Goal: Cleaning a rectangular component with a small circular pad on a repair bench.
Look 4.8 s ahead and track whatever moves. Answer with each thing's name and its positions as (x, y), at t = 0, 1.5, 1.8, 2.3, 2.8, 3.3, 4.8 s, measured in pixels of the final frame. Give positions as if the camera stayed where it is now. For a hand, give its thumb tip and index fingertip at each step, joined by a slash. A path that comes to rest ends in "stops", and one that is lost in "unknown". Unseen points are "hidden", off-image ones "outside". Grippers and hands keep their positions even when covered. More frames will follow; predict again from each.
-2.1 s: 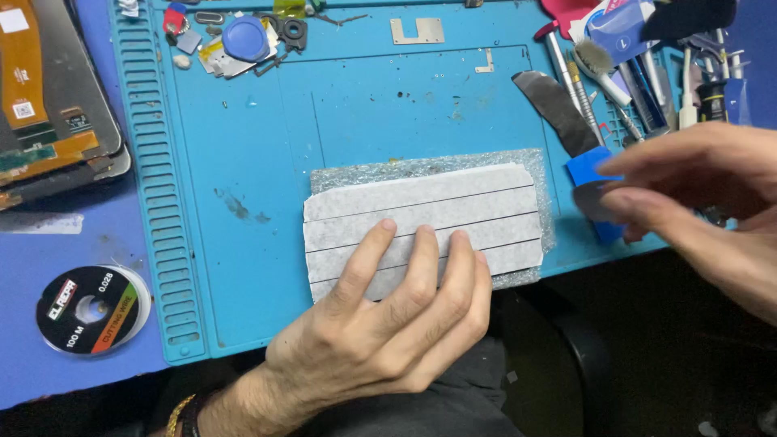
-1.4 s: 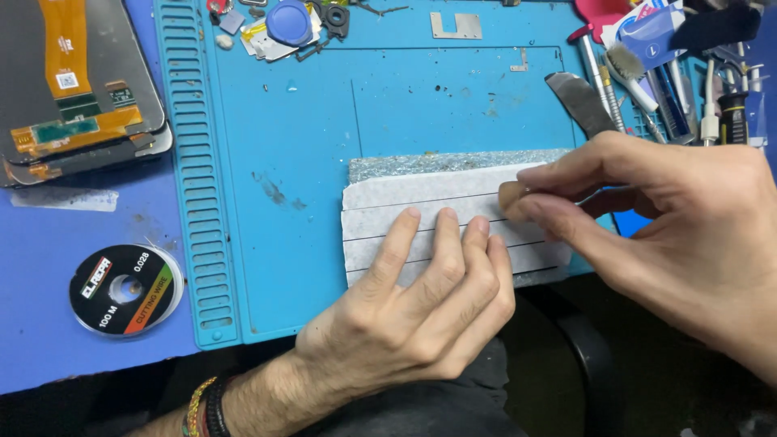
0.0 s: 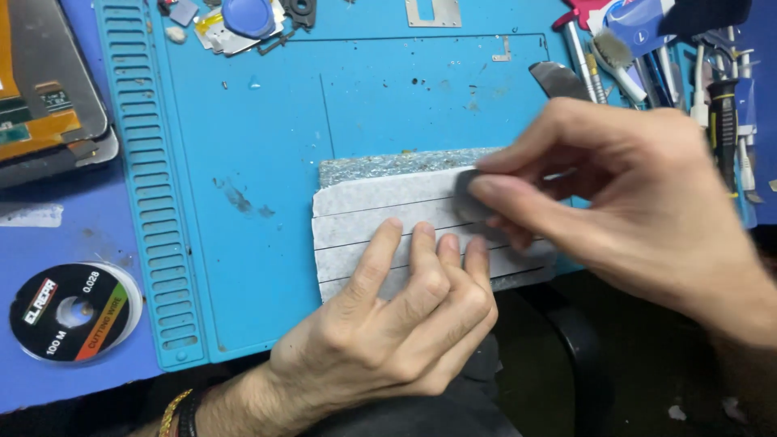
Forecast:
small round metal disc: (474, 195) (547, 195) (437, 208) (458, 210) (551, 210) (614, 184) (443, 228)
left hand: (464, 271)/(476, 249) (459, 263)/(479, 247) (458, 276)/(468, 249) (460, 268)/(454, 270) (466, 271)/(459, 277) (462, 276)/(462, 277) (463, 275)/(459, 290)
right hand: (476, 193)/(482, 177) (538, 197)/(557, 195) (434, 209)/(453, 204) (456, 222)/(471, 209) (550, 207)/(569, 209) (601, 179)/(617, 182) (448, 232)/(458, 214)

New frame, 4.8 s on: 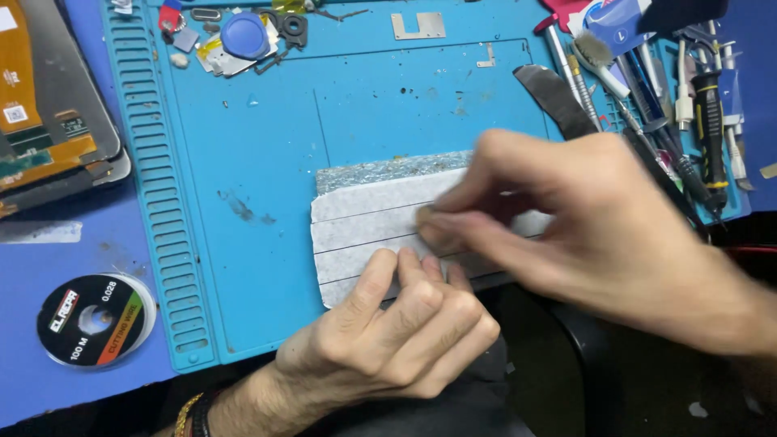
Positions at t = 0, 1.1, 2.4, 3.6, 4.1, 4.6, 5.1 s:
small round metal disc: (433, 228) (545, 224) (501, 246) (431, 261) (460, 260) (505, 258) (579, 241)
left hand: (455, 272)/(452, 286) (451, 277)/(438, 297) (436, 287)/(426, 306) (435, 307)/(422, 321) (436, 305)/(424, 322) (436, 309)/(420, 327) (410, 289)/(412, 327)
right hand: (438, 232)/(446, 213) (538, 231)/(549, 225) (508, 251)/(523, 247) (435, 261)/(455, 256) (463, 267)/(479, 256) (509, 259)/(520, 253) (575, 242)/(587, 244)

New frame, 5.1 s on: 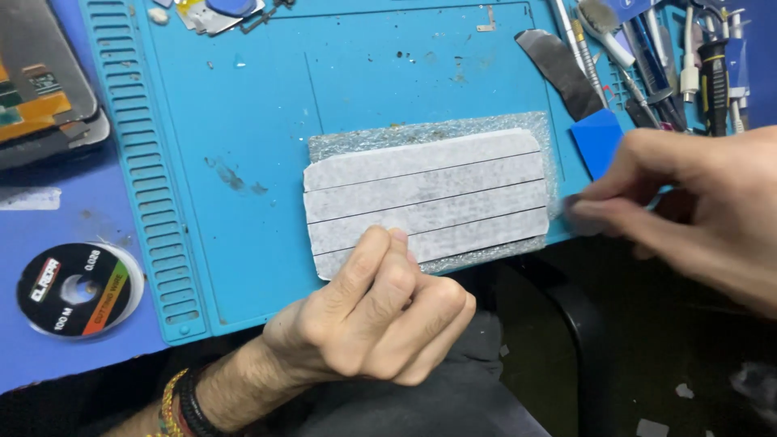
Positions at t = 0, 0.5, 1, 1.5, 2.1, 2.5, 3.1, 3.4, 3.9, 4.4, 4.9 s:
small round metal disc: (579, 215) (575, 218) (555, 224) (504, 220) (474, 235) (426, 208) (575, 159) (429, 170) (496, 154) (578, 136) (546, 130)
left hand: (405, 258)/(408, 299) (424, 283)/(408, 303) (404, 256)/(404, 299) (421, 267)/(406, 294) (411, 254)/(410, 289) (410, 255)/(405, 289) (447, 274)/(468, 238) (447, 260)/(457, 212) (437, 260)/(455, 211) (434, 261)/(454, 212) (433, 265)/(449, 212)
right hand: (575, 216)/(588, 217) (576, 213)/(587, 216) (557, 220)/(570, 220) (507, 216)/(520, 213) (477, 237)/(496, 230) (424, 212)/(450, 204) (569, 164)/(583, 163) (433, 168)/(447, 161) (497, 154)/(511, 151) (576, 135)/(581, 126) (544, 126)/(563, 113)

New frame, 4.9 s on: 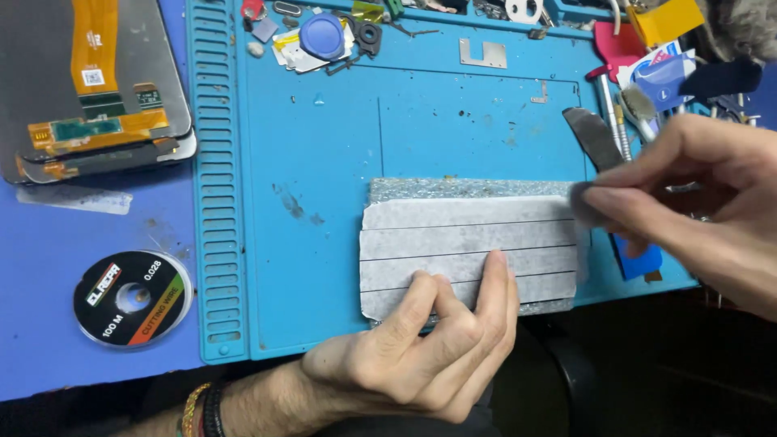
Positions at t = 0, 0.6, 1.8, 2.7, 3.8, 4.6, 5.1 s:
small round metal disc: (586, 205) (460, 210) (569, 191) (528, 208) (611, 204) (601, 218) (576, 216)
left hand: (491, 324)/(501, 271) (491, 319)/(503, 272) (486, 325)/(498, 273) (497, 324)/(506, 269) (490, 328)/(504, 281) (486, 328)/(499, 277) (485, 292)/(498, 280)
right hand: (585, 201)/(604, 193) (463, 203)/(474, 205) (563, 186)/(584, 180) (536, 201)/(547, 195) (603, 197)/(617, 199) (597, 217)/(607, 216) (575, 208)/(593, 208)

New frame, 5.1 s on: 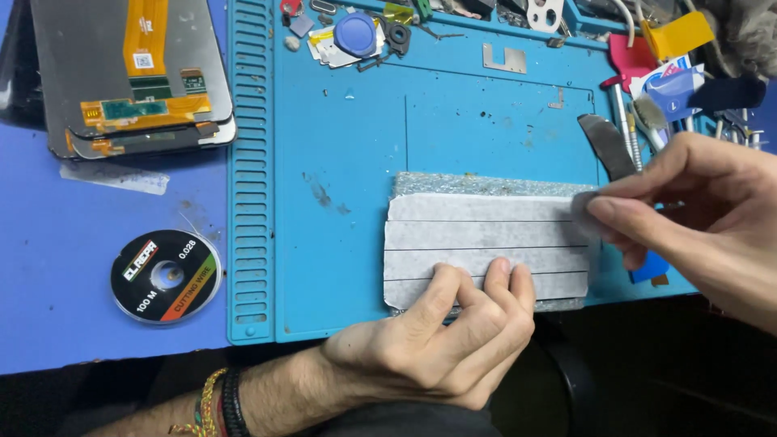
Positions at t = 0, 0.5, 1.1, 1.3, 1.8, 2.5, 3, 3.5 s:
small round metal disc: (589, 215) (511, 214) (482, 215) (526, 210) (517, 228) (530, 237) (577, 239) (557, 224)
left hand: (508, 281)/(518, 271) (492, 274)/(514, 269) (493, 271)/(511, 268) (495, 275)/(514, 267) (490, 273)/(513, 271) (509, 296)/(511, 290) stops
right hand: (588, 207)/(605, 208) (512, 213)/(535, 215) (485, 212)/(511, 216) (522, 201)/(538, 202) (518, 230)/(537, 228) (534, 237)/(555, 239) (576, 235)/(592, 237) (562, 228)/(569, 219)

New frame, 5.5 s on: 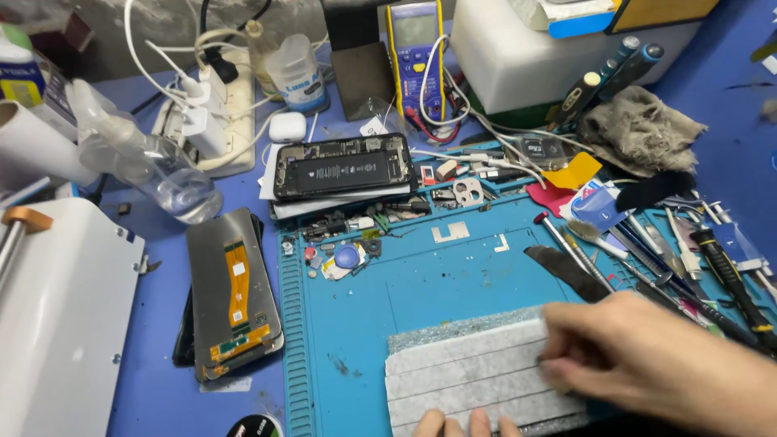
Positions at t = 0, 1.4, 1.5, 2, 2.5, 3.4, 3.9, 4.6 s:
small round metal disc: (549, 365) (620, 370) (535, 381) (505, 409) (491, 425) (597, 292) (608, 293) (634, 424)
phone panel covered in white tape strips: (486, 382) (486, 382) (486, 382) (486, 382) (486, 382) (510, 377) (501, 372) (546, 402)
left hand: (516, 433)/(509, 428) outside outside outside outside (556, 426)/(501, 346) (550, 430)/(495, 328) (577, 429)/(556, 382)
right hand: (544, 373)/(566, 371) (576, 367)/(588, 371) (531, 386)/(545, 385) (520, 406)/(541, 410) (507, 422)/(521, 423) (605, 281)/(613, 283) (602, 284)/(602, 269) outside/(630, 430)

